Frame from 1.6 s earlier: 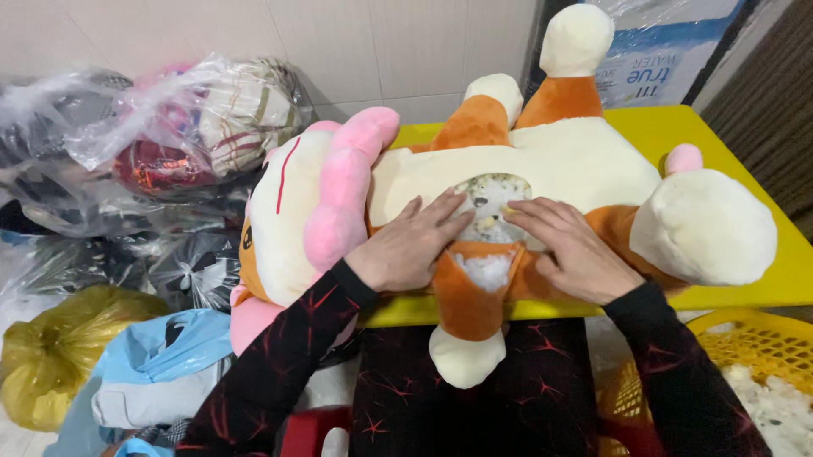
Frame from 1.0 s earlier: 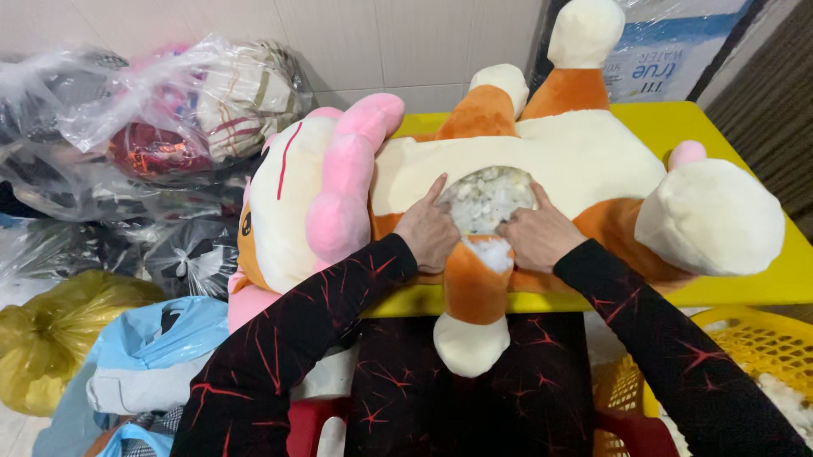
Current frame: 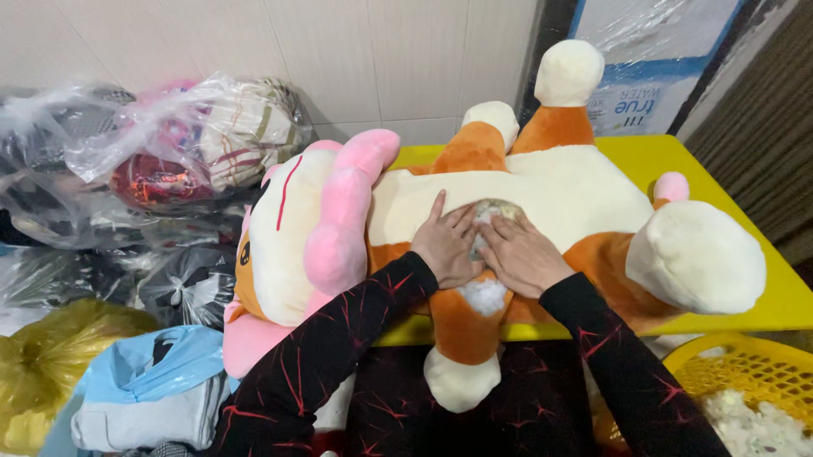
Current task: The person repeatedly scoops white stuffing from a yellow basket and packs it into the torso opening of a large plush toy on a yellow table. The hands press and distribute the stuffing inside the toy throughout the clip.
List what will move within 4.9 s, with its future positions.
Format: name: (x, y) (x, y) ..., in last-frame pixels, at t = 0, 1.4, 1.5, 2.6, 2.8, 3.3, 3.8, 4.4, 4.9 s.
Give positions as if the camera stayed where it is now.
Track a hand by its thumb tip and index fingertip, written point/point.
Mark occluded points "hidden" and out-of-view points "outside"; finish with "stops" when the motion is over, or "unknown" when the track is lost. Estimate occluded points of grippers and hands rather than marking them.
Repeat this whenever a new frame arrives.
large orange and cream plush toy with pink mane: (476, 199) (456, 188) (456, 188) (456, 188) (456, 188) (456, 188) (485, 193) (472, 197) (478, 194)
handful of white stuffing: hidden hidden hidden outside outside (640, 348) (497, 226) hidden hidden
left hand: (485, 262)/(479, 217) outside outside outside outside (617, 339)/(633, 316) (459, 226)/(479, 190) (478, 273)/(435, 242) (473, 251)/(472, 231)
right hand: (479, 246)/(486, 217) outside outside outside outside (633, 370)/(640, 338) (534, 236)/(528, 208) (497, 281)/(521, 258) (517, 255)/(512, 231)

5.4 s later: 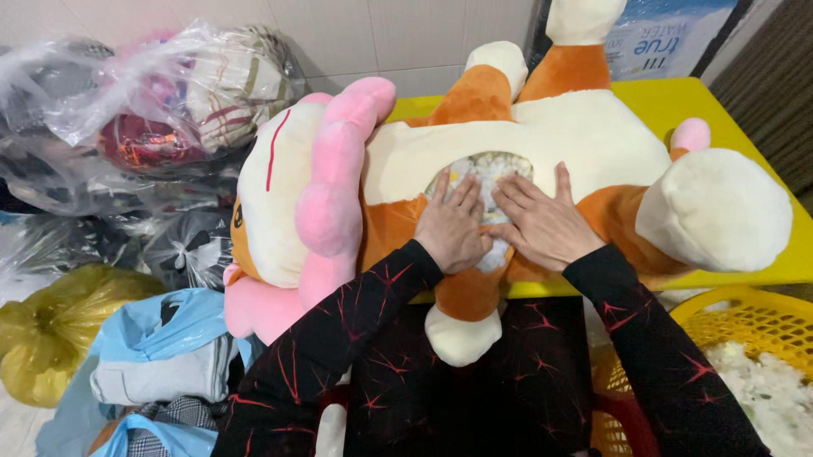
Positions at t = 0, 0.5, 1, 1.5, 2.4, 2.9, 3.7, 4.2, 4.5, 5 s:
handful of white stuffing: hidden hidden hidden hidden outside outside (477, 198) hidden hidden hidden
left hand: (490, 237)/(478, 196) (488, 235)/(472, 203) (648, 355)/(665, 341) outside outside outside (456, 200)/(467, 186) (446, 237)/(480, 198) (449, 231)/(448, 229) (447, 242)/(446, 234)
right hand: (495, 230)/(500, 190) (494, 234)/(510, 195) (647, 377)/(646, 349) outside outside outside (499, 213)/(488, 200) (521, 270)/(495, 208) (505, 236)/(486, 222) (517, 249)/(510, 235)

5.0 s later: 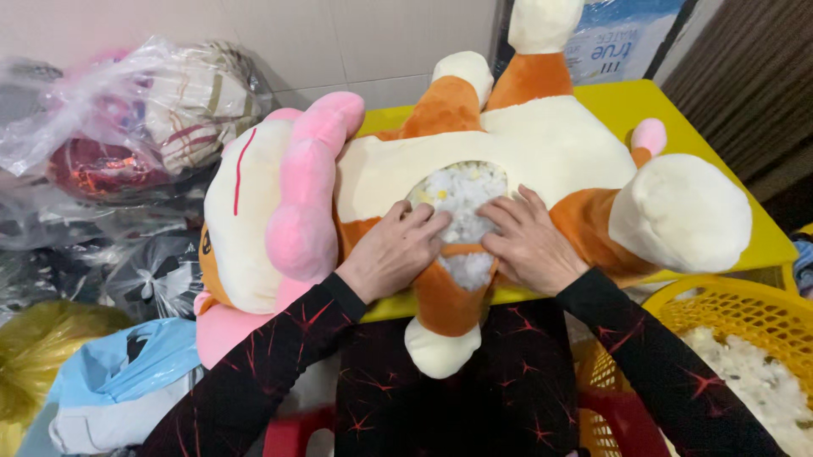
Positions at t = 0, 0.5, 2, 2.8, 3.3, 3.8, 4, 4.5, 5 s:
large orange and cream plush toy with pink mane: (447, 168) (438, 158) (446, 150) (446, 150) (446, 150) (446, 150) (445, 146) (447, 157) (446, 168)
handful of white stuffing: hidden hidden outside (802, 433) (800, 423) (497, 201) (464, 186) hidden hidden
left hand: (427, 251)/(426, 242) (412, 230)/(417, 212) outside/(758, 448) (791, 430)/(798, 423) (800, 420)/(798, 376) (483, 199)/(499, 173) (432, 193)/(453, 160) (425, 298)/(437, 208) (403, 229)/(394, 235)
right hand: (497, 253)/(489, 240) (491, 250)/(484, 204) outside outside (801, 450)/(801, 395) (499, 209)/(500, 183) (476, 195)/(475, 151) (477, 266)/(460, 208) (504, 234)/(502, 236)

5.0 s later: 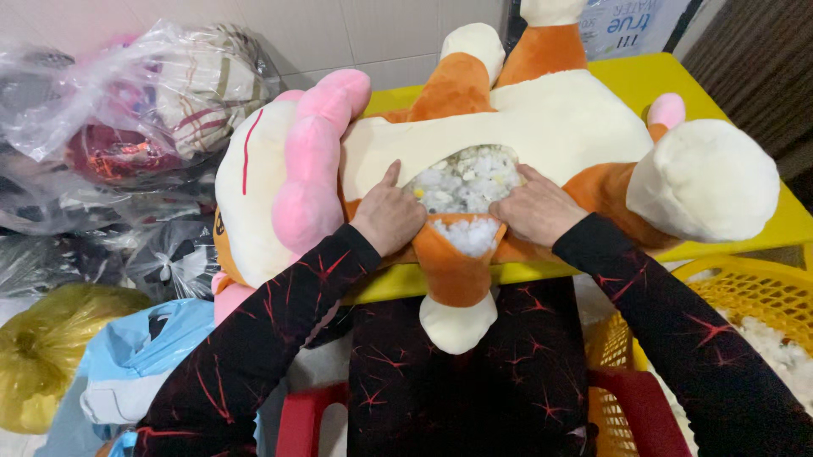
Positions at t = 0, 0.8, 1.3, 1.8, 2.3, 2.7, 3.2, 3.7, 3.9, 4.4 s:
large orange and cream plush toy with pink mane: (457, 152) (461, 143) (462, 128) (459, 147) (453, 140) (451, 134) (460, 142) stops
handful of white stuffing: hidden hidden hidden hidden hidden hidden hidden hidden outside (783, 439)
left hand: (413, 213)/(404, 219) (422, 161)/(416, 97) (462, 180)/(459, 136) (444, 272)/(433, 192) (461, 241)/(407, 202) (496, 236)/(494, 177) (783, 435)/(782, 434) outside/(763, 454) (755, 455)/(750, 443) (804, 415)/(771, 393)
right hand: (516, 219)/(514, 221) (466, 189)/(458, 166) (489, 179)/(475, 152) (513, 265)/(488, 185) (524, 235)/(527, 210) (566, 308)/(549, 236) (782, 447)/(793, 429) outside outside (801, 456)/(801, 455)

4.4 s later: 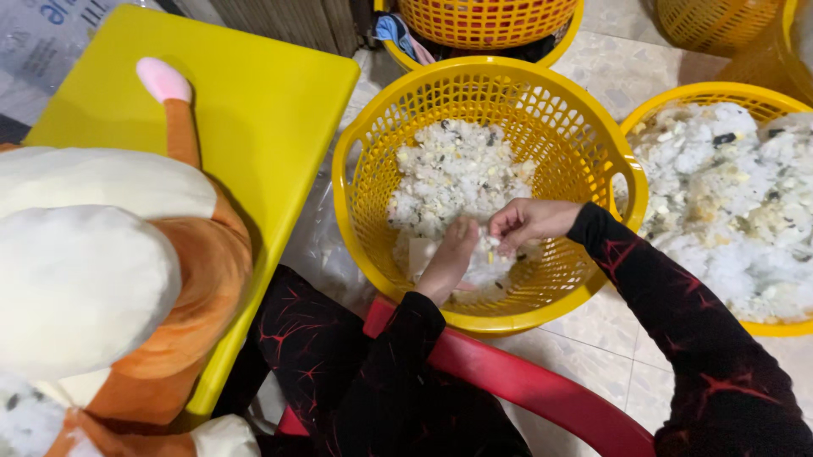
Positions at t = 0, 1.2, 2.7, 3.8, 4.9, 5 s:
large orange and cream plush toy with pink mane: (32, 362) (32, 362) (25, 333) (32, 312) (58, 295) (75, 297)
left hand: (479, 227)/(465, 219) (455, 269)/(456, 249) outside outside outside outside
right hand: (501, 253)/(503, 249) (502, 240)/(495, 230) outside outside (119, 417)/(59, 377) (117, 395)/(119, 351)

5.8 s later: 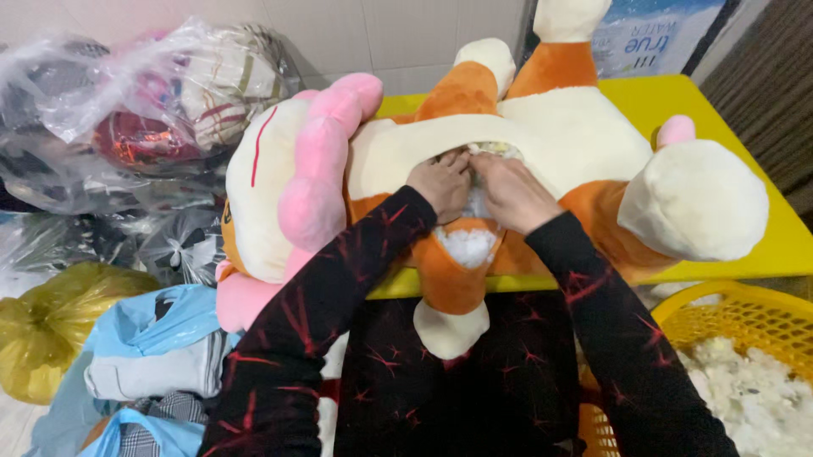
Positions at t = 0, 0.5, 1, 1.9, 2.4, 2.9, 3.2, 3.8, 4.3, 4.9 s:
large orange and cream plush toy with pink mane: (460, 149) (456, 164) (463, 149) (461, 145) (461, 145) (461, 145) (461, 145) (461, 145) (462, 145) (463, 153)
handful of white stuffing: hidden hidden hidden hidden hidden outside outside (528, 187) (469, 194) hidden
left hand: (459, 195)/(466, 169) (457, 179)/(446, 172) (464, 191)/(458, 179) outside outside/(738, 447) outside/(760, 438) outside/(811, 452) (509, 198)/(535, 158) (461, 224)/(453, 209) (479, 197)/(466, 183)
right hand: (492, 182)/(475, 163) (512, 189)/(517, 188) (512, 192)/(498, 177) outside outside/(660, 442) outside outside (546, 215)/(553, 164) (481, 219)/(478, 212) (535, 204)/(506, 174)

